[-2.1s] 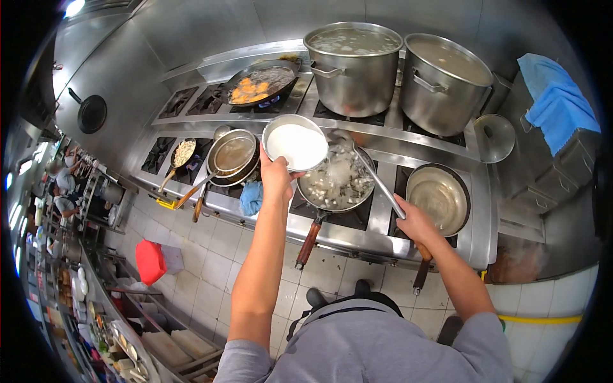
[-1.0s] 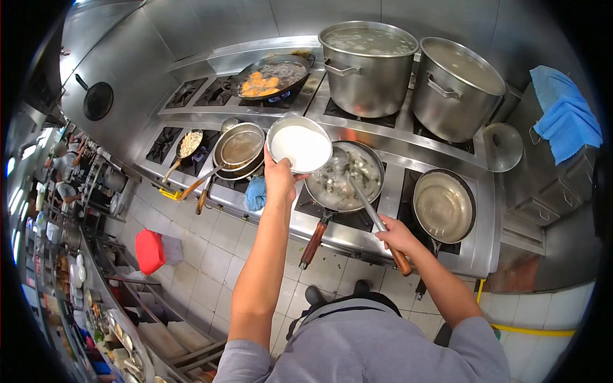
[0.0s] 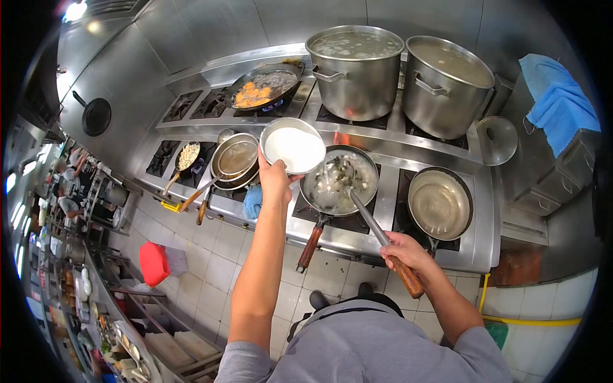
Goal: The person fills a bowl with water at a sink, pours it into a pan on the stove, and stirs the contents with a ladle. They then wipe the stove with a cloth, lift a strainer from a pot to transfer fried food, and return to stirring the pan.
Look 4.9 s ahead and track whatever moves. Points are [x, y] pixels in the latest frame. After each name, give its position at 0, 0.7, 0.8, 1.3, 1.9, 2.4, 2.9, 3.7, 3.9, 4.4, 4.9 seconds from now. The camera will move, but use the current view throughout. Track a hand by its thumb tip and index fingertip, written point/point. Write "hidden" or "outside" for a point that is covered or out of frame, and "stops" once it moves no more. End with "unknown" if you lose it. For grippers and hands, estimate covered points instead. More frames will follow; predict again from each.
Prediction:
metal bowl of white liquid: [292, 146] [290, 138] [291, 138] [293, 143] [292, 143] [295, 147] [291, 150] [290, 145] [292, 144] [293, 137] [288, 127]
long metal ladle with wooden handle: [373, 224] [379, 196] [377, 203] [374, 230] [384, 192] [397, 210] [376, 226] [372, 223] [374, 226] [383, 200] [371, 209]
left hand: [285, 162]/[266, 138] [282, 156]/[261, 131] [283, 157]/[261, 133] [285, 161]/[263, 139] [284, 161]/[263, 138] [287, 165]/[268, 142] [284, 167]/[264, 144] [282, 163]/[263, 139] [285, 161]/[264, 138] [285, 155]/[266, 130] [280, 144]/[260, 120]
right hand: [381, 248]/[375, 241] [394, 227]/[392, 200] [392, 229]/[389, 205] [388, 248]/[383, 245] [396, 225]/[394, 201] [418, 234]/[413, 211] [391, 241]/[391, 242] [382, 241]/[379, 240] [387, 245]/[384, 244] [390, 232]/[387, 206] [383, 233]/[378, 216]

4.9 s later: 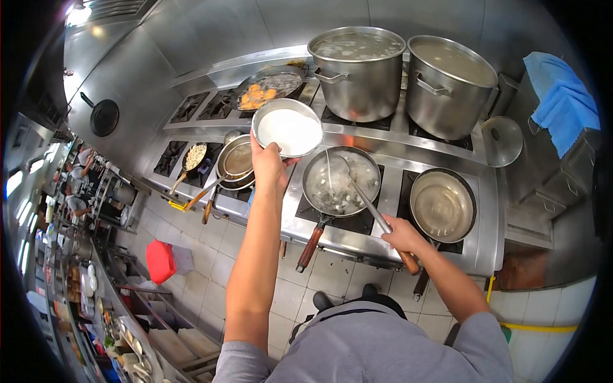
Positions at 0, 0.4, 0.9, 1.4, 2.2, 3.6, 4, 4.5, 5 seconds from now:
metal bowl of white liquid: [287, 128] [290, 136] [269, 178] [240, 247] [245, 269] [257, 244] [263, 184] [284, 142] [294, 140]
long metal ladle with wooden handle: [372, 210] [377, 230] [388, 206] [388, 199] [359, 220] [377, 206] [385, 185] [380, 221] [370, 221]
left hand: [279, 145]/[261, 122] [281, 153]/[264, 130] [259, 200]/[251, 183] [237, 266]/[232, 255] [241, 287]/[236, 277] [249, 263]/[243, 250] [251, 205]/[245, 187] [272, 158]/[266, 140] [283, 155]/[274, 137]
right hand: [383, 234]/[379, 217] [392, 246]/[389, 246] [399, 241]/[392, 220] [411, 227]/[403, 201] [375, 242]/[370, 235] [391, 245]/[390, 219] [408, 220]/[404, 194] [396, 246]/[392, 239] [381, 251]/[375, 231]

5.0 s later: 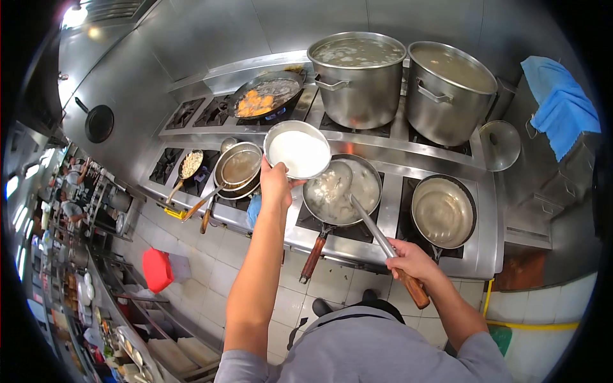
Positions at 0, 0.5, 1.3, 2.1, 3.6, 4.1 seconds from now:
long metal ladle with wooden handle: [374, 231] [383, 208] [373, 233] [369, 233] [395, 233] [368, 228]
right hand: [386, 261]/[379, 240] [400, 240]/[397, 215] [381, 263]/[375, 242] [375, 253]/[372, 249] [406, 256]/[410, 255] [374, 249]/[370, 240]

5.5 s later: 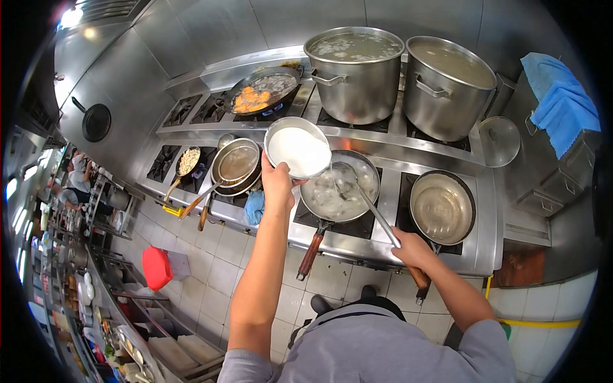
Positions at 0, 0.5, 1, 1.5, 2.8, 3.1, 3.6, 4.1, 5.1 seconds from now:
metal bowl of white liquid: [297, 147] [297, 148] [290, 151] [291, 152] [246, 238] [247, 270] [260, 278] [259, 271] [261, 271]
long metal ladle with wooden handle: [380, 219] [363, 229] [381, 228] [362, 219] [377, 213] [373, 208] [357, 237] [383, 209] [379, 232]
left hand: [287, 164]/[274, 142] [287, 165]/[272, 144] [280, 169]/[264, 148] [282, 168]/[266, 148] [243, 258]/[236, 245] [244, 287]/[238, 277] [256, 295]/[249, 284] [255, 289]/[249, 277] [256, 288]/[251, 276]
right hand: [396, 247]/[393, 225] [378, 246]/[378, 246] [395, 255]/[393, 242] [370, 247]/[367, 241] [387, 247]/[382, 223] [385, 239]/[386, 216] [375, 257]/[368, 249] [394, 249]/[393, 226] [401, 252]/[398, 249]

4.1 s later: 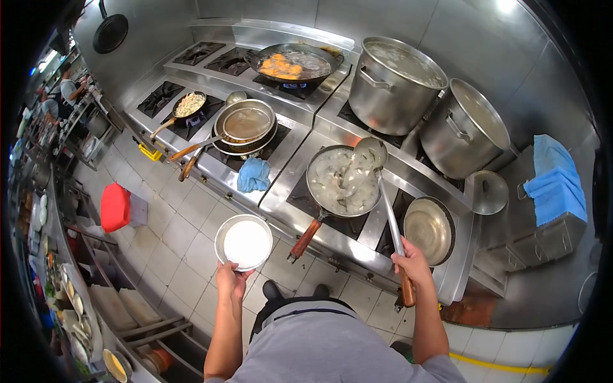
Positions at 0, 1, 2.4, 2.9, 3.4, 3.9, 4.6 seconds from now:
metal bowl of white liquid: [243, 243] [246, 243] [247, 246] [248, 244] [246, 247] [246, 243] [275, 182]
long metal ladle with wooden handle: [391, 216] [384, 236] [365, 233] [384, 209] [358, 226] [366, 233] [400, 213]
left hand: [235, 262]/[229, 247] [237, 261]/[232, 247] [240, 264]/[233, 251] [240, 261]/[233, 247] [238, 265]/[230, 250] [238, 262]/[231, 247] [260, 203]/[254, 182]
right hand: [392, 255]/[393, 234] [400, 260]/[396, 256] [373, 264]/[367, 250] [384, 248]/[388, 226] [358, 251]/[357, 233] [375, 265]/[369, 250] [412, 244]/[412, 219]

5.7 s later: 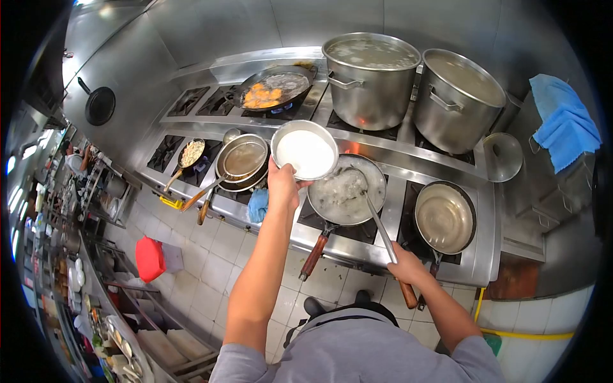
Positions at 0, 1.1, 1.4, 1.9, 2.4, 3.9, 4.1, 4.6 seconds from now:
metal bowl of white liquid: [305, 150] [306, 140] [310, 141] [308, 142] [312, 144] stops
long metal ladle with wooden handle: [380, 227] [367, 234] [379, 233] [372, 223] [393, 227] [382, 241] [381, 242] [399, 217]
left hand: [293, 166]/[283, 146] [297, 158]/[284, 134] [301, 159]/[286, 134] [299, 157]/[283, 136] [303, 161]/[286, 139] [303, 157]/[285, 134] [304, 157]/[287, 134] [307, 160]/[288, 136]
right hand: [392, 261]/[395, 238] [378, 254]/[370, 249] [382, 263]/[382, 252] [381, 255]/[379, 234] [403, 256]/[403, 231] [386, 262]/[382, 256] [393, 264]/[388, 260] [408, 257]/[406, 228]

